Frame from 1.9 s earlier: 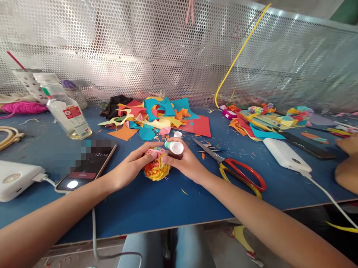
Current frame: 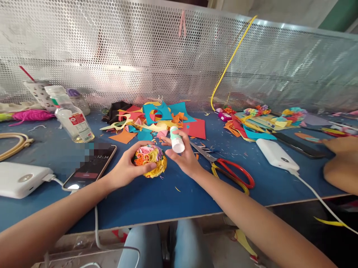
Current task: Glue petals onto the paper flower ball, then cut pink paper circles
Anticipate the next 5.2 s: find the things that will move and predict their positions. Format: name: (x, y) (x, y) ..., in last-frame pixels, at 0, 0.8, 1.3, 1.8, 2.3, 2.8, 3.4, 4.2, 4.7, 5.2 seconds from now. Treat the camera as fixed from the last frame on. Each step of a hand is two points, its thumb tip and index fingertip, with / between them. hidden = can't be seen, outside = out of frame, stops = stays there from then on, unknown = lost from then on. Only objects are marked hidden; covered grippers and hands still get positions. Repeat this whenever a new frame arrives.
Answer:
multicolored paper flower ball: (151, 161) (169, 156) (153, 153) (157, 147) (157, 157) (155, 148) stops
green and white glue stick: (177, 140) (186, 132) (162, 135) (174, 127) (163, 126) (168, 124) (155, 128) (122, 114) (154, 129) (156, 132)
white glue stick cap: hidden hidden hidden hidden hidden hidden hidden (172, 137) (171, 127) (171, 130)
left hand: (156, 164)/(154, 146) (176, 152)/(164, 139) (154, 138)/(158, 138) (156, 130)/(160, 132) (161, 126)/(165, 126) (156, 123)/(157, 123) (159, 123)/(155, 118) (124, 106)/(130, 112) (156, 136)/(155, 127) (158, 138)/(159, 126)
right hand: (166, 149)/(172, 135) (179, 131)/(180, 123) (154, 143)/(155, 129) (173, 130)/(172, 121) (163, 142)/(153, 137) (164, 132)/(170, 114) (156, 141)/(158, 125) (166, 137)/(166, 130) (166, 131)/(168, 123) (168, 135)/(165, 124)

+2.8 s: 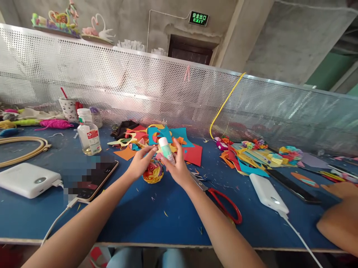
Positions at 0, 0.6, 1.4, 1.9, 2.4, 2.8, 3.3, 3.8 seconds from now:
multicolored paper flower ball: (153, 172) (153, 172) (153, 172) (153, 172) (153, 172) (153, 172) (157, 167) (167, 158)
green and white glue stick: (167, 151) (156, 153) (133, 139) (155, 153) (156, 156) (155, 158) (134, 147) (143, 151)
white glue stick cap: hidden hidden (170, 161) (170, 153) (169, 156) (168, 158) (129, 143) (144, 144)
left hand: (157, 149)/(159, 148) (159, 151)/(157, 145) (135, 134)/(139, 137) (156, 160)/(156, 152) (157, 161)/(160, 151) (159, 163)/(161, 155) (139, 145)/(138, 142) (145, 151)/(142, 147)
right hand: (163, 158)/(170, 142) (155, 165)/(159, 151) (165, 160)/(166, 153) (165, 156)/(167, 149) (166, 160)/(164, 150) (164, 162)/(162, 151) (152, 177)/(155, 157) (176, 148)/(166, 148)

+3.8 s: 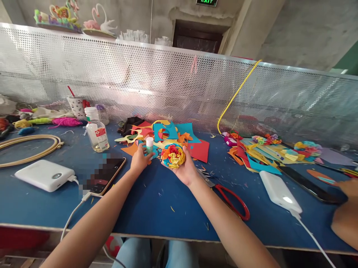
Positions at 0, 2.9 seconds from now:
multicolored paper flower ball: (173, 156) (163, 170)
left hand: (151, 148)/(148, 143) (164, 149)/(168, 149)
right hand: (183, 145)/(172, 145) (166, 166)/(161, 157)

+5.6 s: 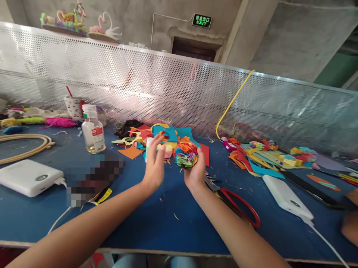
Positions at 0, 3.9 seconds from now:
multicolored paper flower ball: (186, 155) (177, 174)
left hand: (167, 150)/(170, 140) (182, 174)/(189, 162)

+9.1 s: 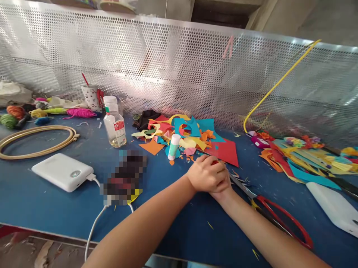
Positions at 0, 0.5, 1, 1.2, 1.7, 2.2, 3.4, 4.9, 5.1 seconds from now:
multicolored paper flower ball: hidden hidden hidden (205, 166) (204, 169) (203, 170) (203, 171) (203, 155) (219, 145)

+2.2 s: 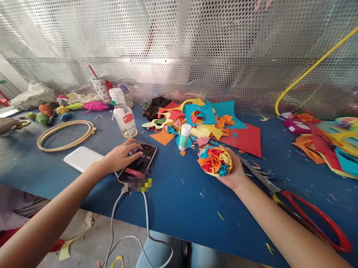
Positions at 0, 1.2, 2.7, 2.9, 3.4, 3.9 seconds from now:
multicolored paper flower ball: (215, 161) (214, 161) (216, 145) (236, 134) (217, 144) (204, 146)
left hand: (143, 152)/(144, 150) (134, 174)/(137, 150) (196, 139)/(201, 138) (191, 136)/(204, 146) (204, 145)/(196, 127) (213, 153)/(202, 133)
right hand: (218, 146)/(213, 147) (217, 146)/(212, 147) (237, 138)/(219, 137) (266, 135)/(254, 126) (243, 135)/(228, 132) (239, 138)/(224, 135)

